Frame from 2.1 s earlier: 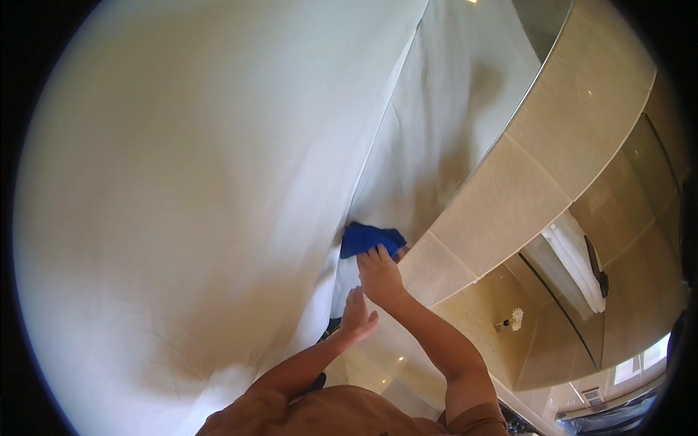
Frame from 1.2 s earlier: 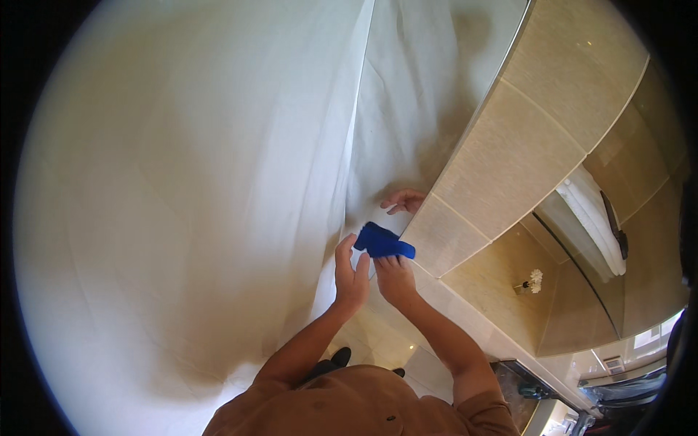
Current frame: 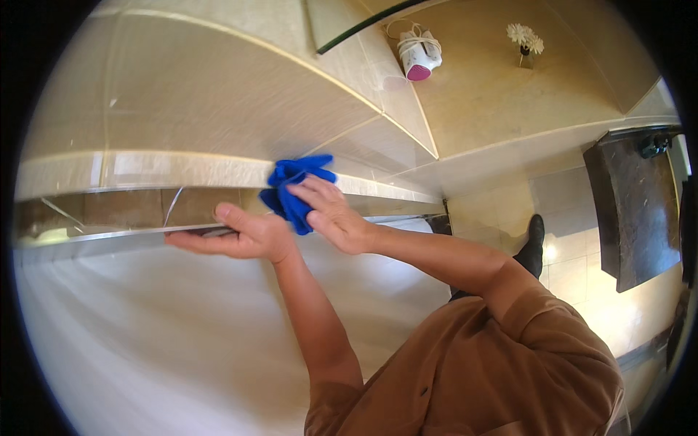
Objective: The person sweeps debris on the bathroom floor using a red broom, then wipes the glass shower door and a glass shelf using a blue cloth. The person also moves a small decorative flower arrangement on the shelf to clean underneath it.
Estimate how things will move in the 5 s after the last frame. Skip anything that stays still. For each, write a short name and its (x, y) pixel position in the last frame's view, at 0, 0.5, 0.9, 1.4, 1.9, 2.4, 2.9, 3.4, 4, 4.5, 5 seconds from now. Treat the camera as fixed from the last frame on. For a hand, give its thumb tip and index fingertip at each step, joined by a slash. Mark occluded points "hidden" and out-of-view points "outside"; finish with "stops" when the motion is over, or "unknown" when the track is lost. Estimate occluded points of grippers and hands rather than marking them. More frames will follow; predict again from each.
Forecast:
blue cloth: (294, 187) (405, 194) (363, 204) (356, 201) (405, 190) (288, 160) (228, 69) (295, 78) hidden (354, 112) (426, 153)
left hand: (219, 207)/(173, 236) (214, 200)/(166, 229) (215, 211)/(169, 237) (215, 214)/(170, 240) (217, 209)/(171, 238) (230, 200)/(184, 221) (237, 195)/(196, 212) (240, 184)/(202, 194) (241, 187)/(200, 197) (236, 192)/(191, 211) (230, 199)/(186, 216)
right hand: (310, 219)/(293, 193) (389, 200)/(390, 193) (356, 237)/(359, 213) (352, 241)/(353, 214) (396, 197)/(401, 198) (317, 208)/(292, 172) (247, 121)/(206, 96) (341, 118)/(302, 110) unknown

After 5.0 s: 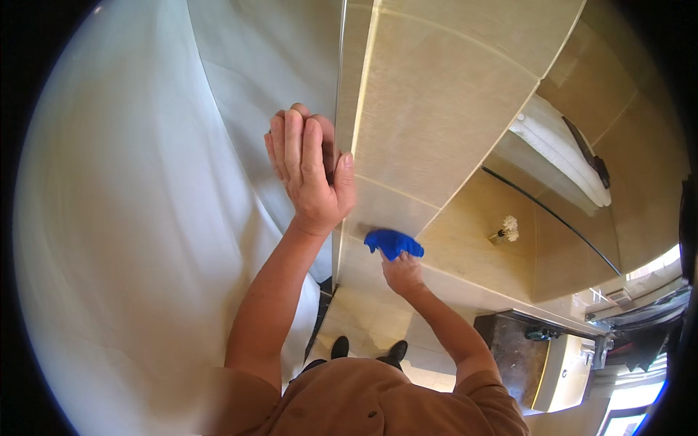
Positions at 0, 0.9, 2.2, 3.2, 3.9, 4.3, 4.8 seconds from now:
blue cloth: (394, 243) (392, 205) (370, 228) (427, 244) (470, 265) (524, 269) (522, 262)
left hand: (347, 156)/(315, 120) (351, 152)/(321, 118) (344, 158)/(307, 121) (351, 151)/(311, 112) (324, 147)/(284, 116) (310, 147)/(272, 116) (310, 147)/(249, 120)
right hand: (385, 263)/(381, 247) (365, 220)/(359, 205) (354, 244)/(348, 230) (408, 259)/(417, 248) (443, 273)/(459, 262) (506, 270)/(519, 264) (484, 243)/(499, 232)

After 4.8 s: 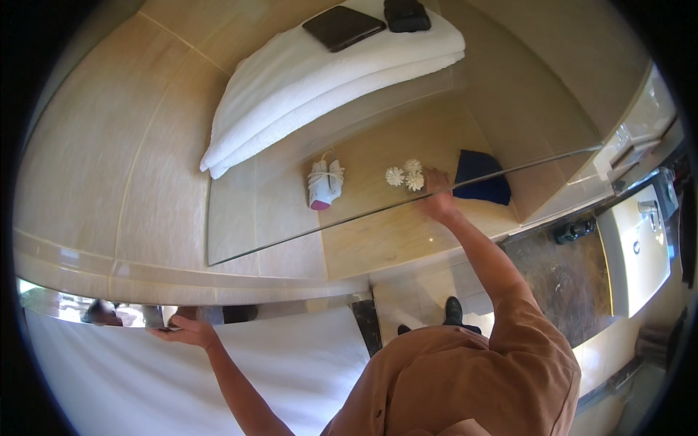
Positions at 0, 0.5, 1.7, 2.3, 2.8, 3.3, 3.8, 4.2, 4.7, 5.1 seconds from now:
blue cloth: (480, 178) (480, 178) (392, 218) (425, 136) (443, 203) (398, 243) (405, 246) (358, 259) (428, 196) (475, 192)
small vase of white flowers: (408, 177) (340, 221) (314, 238) stops
left hand: (173, 316)/(150, 328) (175, 318)/(151, 332) (175, 319)/(158, 333) (174, 320)/(155, 336) (350, 301)/(328, 291) (410, 264)/(397, 242) (416, 267)/(401, 244) (374, 281)/(354, 262) (436, 212)/(422, 187) (485, 210)/(472, 181)
right hand: (417, 194)/(424, 170) (358, 232)/(359, 213) (385, 243)/(385, 215) (410, 151)/(417, 131) (427, 222)/(435, 196) (400, 274)/(389, 249) (403, 279)/(394, 251) (366, 294)/(351, 272) (415, 232)/(417, 200) (459, 224)/(466, 191)

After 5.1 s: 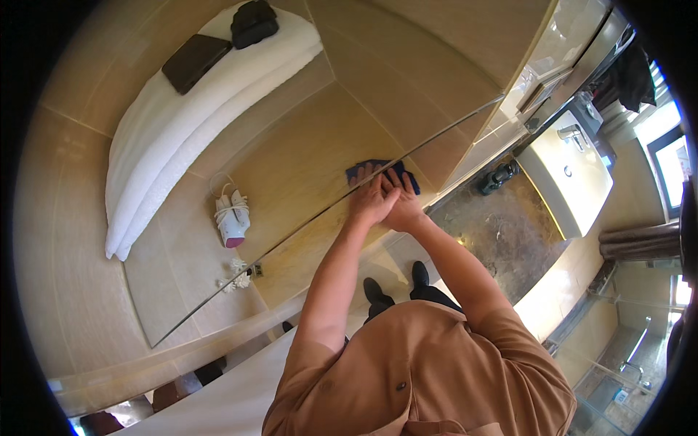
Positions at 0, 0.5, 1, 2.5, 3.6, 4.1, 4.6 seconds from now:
blue cloth: (383, 175) (378, 218) (298, 202) (314, 196) (346, 116) (397, 183) (420, 172)
left hand: (399, 191)/(377, 166) (395, 240)/(370, 217) (315, 199)/(284, 195) (330, 204)/(303, 188) (364, 121)/(347, 103) (407, 196)/(405, 174) (411, 169)/(411, 161)
right hand: (376, 212)/(373, 179) (384, 257)/(370, 231) (364, 254)/(353, 229) (369, 258)/(356, 229) (365, 257)/(354, 230) (374, 257)/(366, 246) (466, 249)/(458, 254)

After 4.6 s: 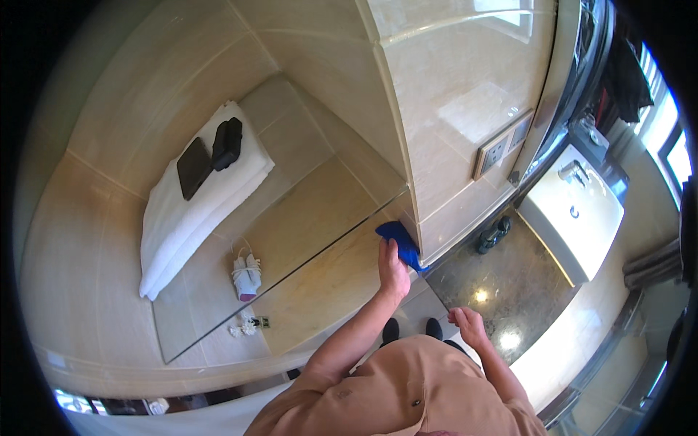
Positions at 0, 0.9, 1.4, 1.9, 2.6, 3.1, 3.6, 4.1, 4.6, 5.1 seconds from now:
blue cloth: (401, 242) (342, 135) (304, 99) (348, 158) (382, 180) (377, 204) (408, 260) (414, 296) (416, 245) (201, 291)
left hand: (391, 240)/(393, 232) (353, 142)/(348, 126) (303, 100)/(313, 96) (348, 159)/(358, 155) (404, 196)/(408, 188) (387, 206)/(395, 198) (399, 266)/(407, 250) (435, 322)/(432, 295) (336, 366)/(327, 353) (242, 387)/(231, 379)
right hand: (456, 310)/(450, 314) (457, 304)/(451, 308) (458, 308)/(453, 312) (464, 313)/(460, 317) (454, 299)/(448, 302) (456, 310)/(450, 313) (449, 293)/(436, 290) (435, 285)/(408, 286) (435, 266)/(419, 224) (202, 308)/(199, 278)

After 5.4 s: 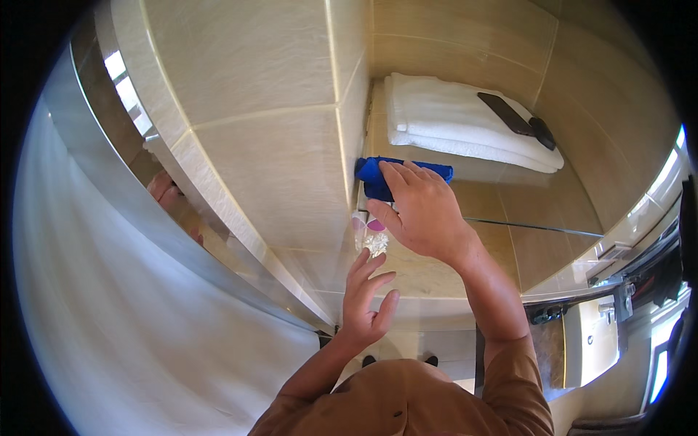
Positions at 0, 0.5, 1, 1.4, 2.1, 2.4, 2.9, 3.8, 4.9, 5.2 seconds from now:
blue cloth: (395, 174) (501, 208) (421, 229) (411, 270) (367, 178) (374, 138) (372, 107) (355, 232) (360, 188) (364, 168)
left hand: (393, 292)/(392, 277) (388, 285)/(384, 269) (388, 287)/(384, 270) (382, 252)/(373, 236) (383, 220)/(366, 199) (395, 221)/(374, 192) (393, 232)/(367, 208) (382, 228)/(360, 189) (388, 223)/(355, 186) (387, 219)/(359, 183)
right hand: (379, 203)/(394, 173) (494, 233)/(510, 199) (427, 255)/(416, 222) (419, 267)/(413, 263) (370, 190)/(351, 190) (379, 138)/(376, 129) (393, 115)/(385, 105) (356, 244)/(358, 219) (366, 157)/(356, 166) (358, 180)/(355, 177)

